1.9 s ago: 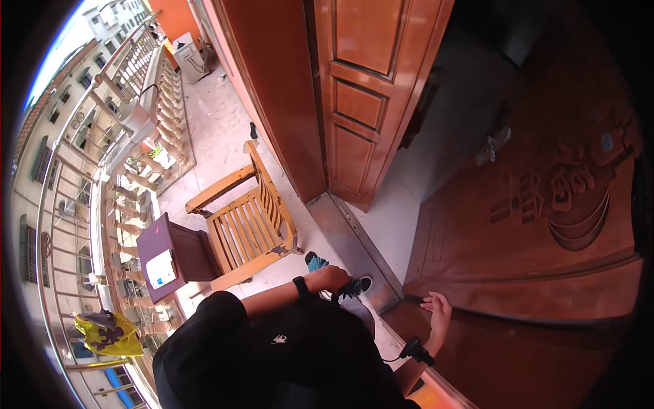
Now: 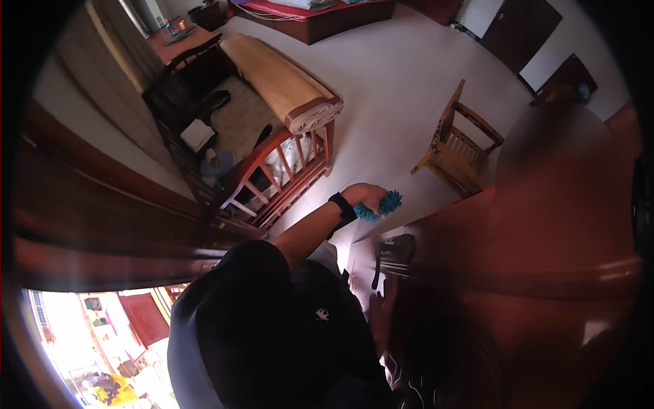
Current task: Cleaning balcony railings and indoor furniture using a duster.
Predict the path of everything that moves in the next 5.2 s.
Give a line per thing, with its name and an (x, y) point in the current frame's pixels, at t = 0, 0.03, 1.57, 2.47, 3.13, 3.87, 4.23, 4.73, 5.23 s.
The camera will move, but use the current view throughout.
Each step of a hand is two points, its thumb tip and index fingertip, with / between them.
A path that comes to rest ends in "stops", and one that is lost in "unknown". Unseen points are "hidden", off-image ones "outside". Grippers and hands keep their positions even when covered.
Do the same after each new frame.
teal chenille duster mitt: (381, 206) (383, 203) (435, 213) (370, 227) (245, 279) (242, 291) (262, 273) (375, 27) (422, 43)
wide carved brown door leaf: (480, 307) (481, 306) outside outside outside outside stops
narrow paneled brown door leaf: (112, 230) (112, 230) (112, 230) (96, 255) (71, 225) (94, 245) stops
left hand: (375, 218)/(380, 209) (379, 214)/(384, 206) (435, 206)/(430, 219) (370, 208)/(360, 248) (246, 267)/(235, 284) (226, 289)/(226, 297) (250, 261)/(239, 278) (384, 33)/(369, 20) (420, 13)/(417, 6)
right hand: (371, 298)/(392, 278) (372, 297)/(393, 278) (364, 244)/(364, 262) (198, 252)/(186, 268) (209, 265)/(183, 259) (196, 288)/(184, 256) (252, 200)/(245, 201) (382, 23)/(367, 28) unknown

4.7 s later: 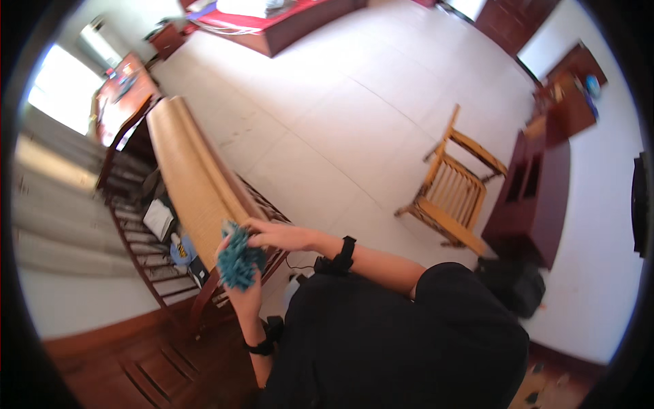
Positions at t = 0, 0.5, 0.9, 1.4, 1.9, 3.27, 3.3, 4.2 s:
teal chenille duster mitt: (240, 258) (351, 181) (401, 147) (390, 136) (383, 149) (335, 248) (335, 249) (368, 230)
left hand: (253, 266)/(231, 245) (342, 144)/(341, 120) (265, 187)/(266, 178) (266, 311)/(262, 304) (298, 329)/(293, 324) (297, 361)/(301, 362) (296, 361)/(300, 362) (311, 319)/(315, 317)

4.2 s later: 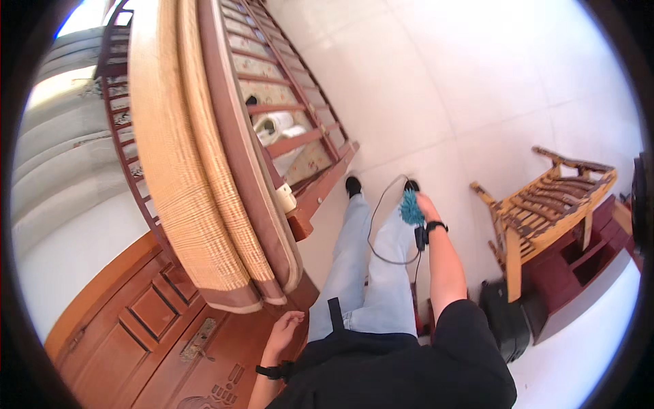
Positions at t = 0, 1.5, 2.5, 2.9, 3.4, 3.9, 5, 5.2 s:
teal chenille duster mitt: (411, 209) hidden hidden hidden outside hidden outside outside

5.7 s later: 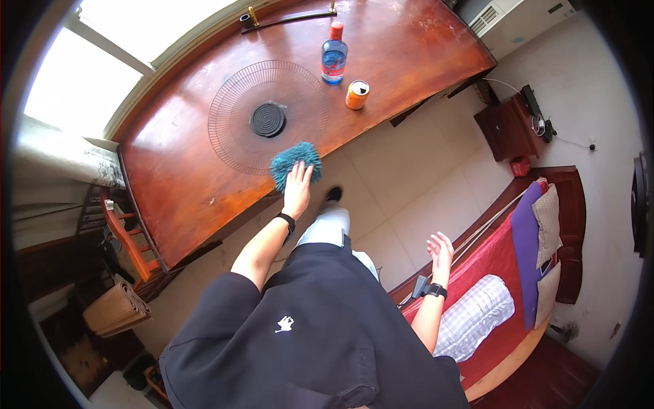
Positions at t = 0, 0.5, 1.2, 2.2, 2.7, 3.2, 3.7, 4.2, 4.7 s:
teal chenille duster mitt: (295, 166) (377, 119) (431, 72) (485, 58) hidden hidden hidden hidden hidden
orange soda can: (357, 95) (357, 95) hidden (520, 3) hidden hidden hidden hidden hidden
left hand: (303, 185)/(310, 166) (378, 141)/(386, 122) (380, 79)/(370, 62) (524, 16)/outside unknown
right hand: (439, 239)/(438, 233) (466, 195)/(463, 192) (481, 134)/(476, 133) (471, 58)/(472, 51) (425, 82)/(412, 77) (447, 67)/(443, 69) (448, 68)/(445, 70) (447, 68)/(444, 71) (433, 77)/(429, 78)

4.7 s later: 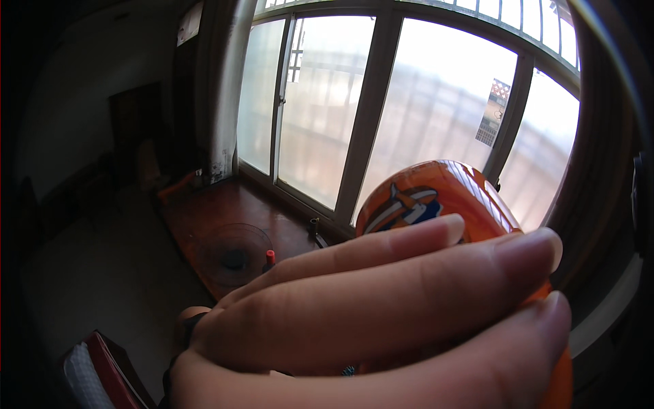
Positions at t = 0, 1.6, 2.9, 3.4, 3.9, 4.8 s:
orange soda can: (462, 276) (286, 303) stops
left hand: (284, 278)/(159, 259) (286, 311)/(286, 295) (217, 289)/(211, 283) (192, 395)/(196, 392) (203, 391)/(209, 392) (255, 398)/(258, 395)
right hand: (340, 389)/(338, 387) outside (426, 406)/(427, 397) outside outside outside

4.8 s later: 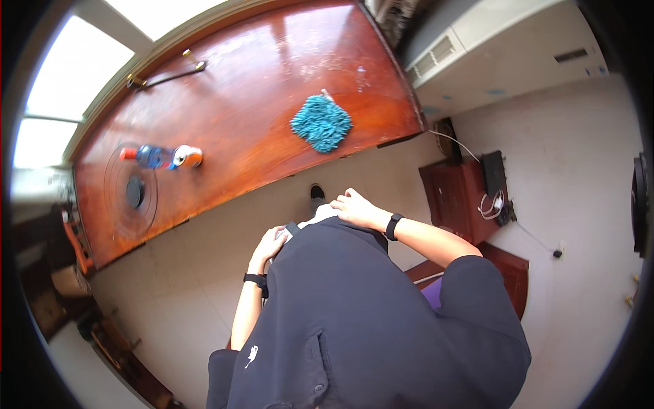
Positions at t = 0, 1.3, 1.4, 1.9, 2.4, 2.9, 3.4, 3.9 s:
teal chenille duster mitt: (322, 123) (317, 128) (318, 128) (311, 132) (308, 131) (312, 130) stops
smartphone in pale case: hidden (409, 110) (415, 105) (433, 94) (440, 103) (418, 141) (410, 177) hidden
left hand: (285, 236)/(283, 229) (310, 149)/(321, 131) (311, 149)/(322, 132) (314, 151)/(315, 133) (313, 151)/(313, 133) (317, 149)/(317, 130) (400, 181)/(386, 179) (356, 203)/(348, 197)
right hand: (342, 219)/(345, 217) (402, 133)/(409, 105) (411, 125)/(413, 98) (452, 89)/(422, 85) (453, 96)/(429, 93) (425, 145)/(418, 146) (421, 184)/(410, 176) (380, 200)/(369, 193)

